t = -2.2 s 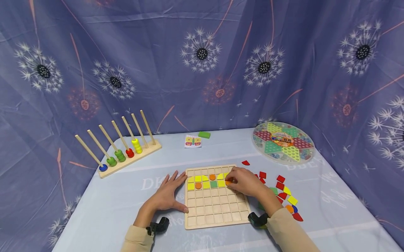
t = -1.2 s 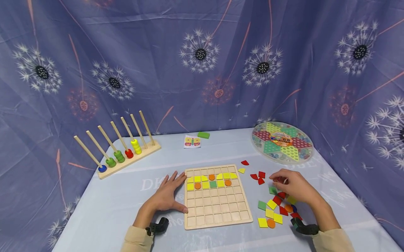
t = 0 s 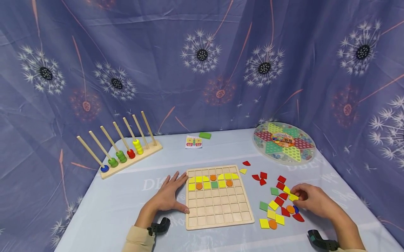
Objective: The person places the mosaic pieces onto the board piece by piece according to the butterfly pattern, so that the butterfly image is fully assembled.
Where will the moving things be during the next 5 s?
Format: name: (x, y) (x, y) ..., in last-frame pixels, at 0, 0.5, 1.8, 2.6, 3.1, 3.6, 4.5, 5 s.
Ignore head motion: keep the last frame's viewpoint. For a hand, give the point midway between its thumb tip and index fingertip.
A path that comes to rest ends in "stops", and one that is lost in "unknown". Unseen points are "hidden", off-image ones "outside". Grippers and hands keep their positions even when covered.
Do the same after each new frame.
yellow square tile: (294, 197) (290, 195) (240, 182) stops
right hand: (294, 201) (290, 199) (240, 185) (236, 185) (244, 185) (273, 188) (282, 200) (285, 191)

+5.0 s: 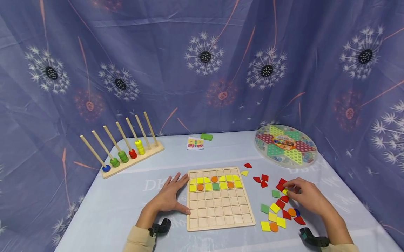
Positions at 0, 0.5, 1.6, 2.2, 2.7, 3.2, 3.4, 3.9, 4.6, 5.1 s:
yellow quarter-circle tile: (285, 192) (283, 190) (282, 189) (282, 190) (282, 189) (280, 187) (273, 185) (239, 186) (205, 193) (194, 196)
red square tile: (280, 188) (277, 186) (273, 186) stops
right hand: (287, 193) (286, 194) (281, 193) (282, 194) (280, 194) (279, 191) (272, 187) (239, 190) (203, 195) (192, 199)

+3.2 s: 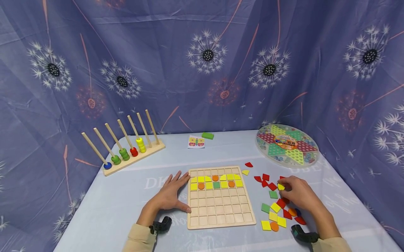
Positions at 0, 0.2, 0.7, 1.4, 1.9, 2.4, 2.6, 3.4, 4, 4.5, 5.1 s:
yellow quarter-circle tile: (281, 187) (274, 184) (240, 185) (206, 191) (195, 194) stops
yellow square tile: (275, 207) (275, 207) (275, 207) (275, 207) (275, 207) (275, 207) (275, 207) (275, 207) (275, 207) (275, 206) (271, 199)
right hand: (280, 191) (273, 187) (239, 189) (204, 194) (193, 197) (193, 196) (194, 196) (221, 185) (259, 183) (275, 203) (273, 203)

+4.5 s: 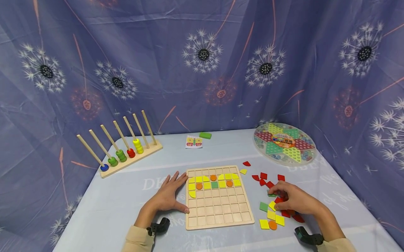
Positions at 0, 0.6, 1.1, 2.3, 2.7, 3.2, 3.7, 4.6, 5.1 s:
yellow square tile: (273, 205) (269, 198) (255, 191) (200, 193) stops
right hand: (273, 202) (271, 201) (255, 194) (200, 196) (199, 197) (210, 197) (238, 195) (273, 210) (273, 217)

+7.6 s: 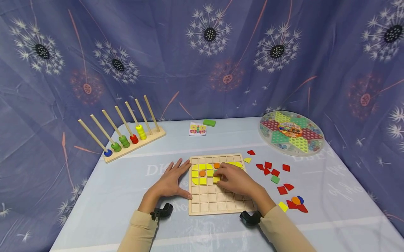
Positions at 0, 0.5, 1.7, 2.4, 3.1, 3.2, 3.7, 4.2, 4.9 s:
green square tile: (265, 195) (265, 195) (263, 192) (245, 185) (222, 180) (220, 180) stops
right hand: (216, 182) (210, 183) (263, 196) (244, 189) (221, 182) (220, 182) (218, 182) (230, 180) (263, 194)

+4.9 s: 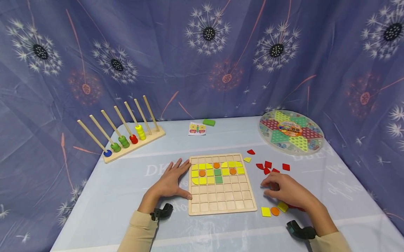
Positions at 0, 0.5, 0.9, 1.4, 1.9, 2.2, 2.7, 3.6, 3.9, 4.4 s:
yellow square tile: (266, 211) (266, 206) (265, 200) (259, 193) (238, 183) (229, 179) stops
right hand: (263, 193) (266, 209) (266, 205) (260, 197) (238, 187) (229, 182) (227, 182) (271, 196) (282, 207) (280, 206)

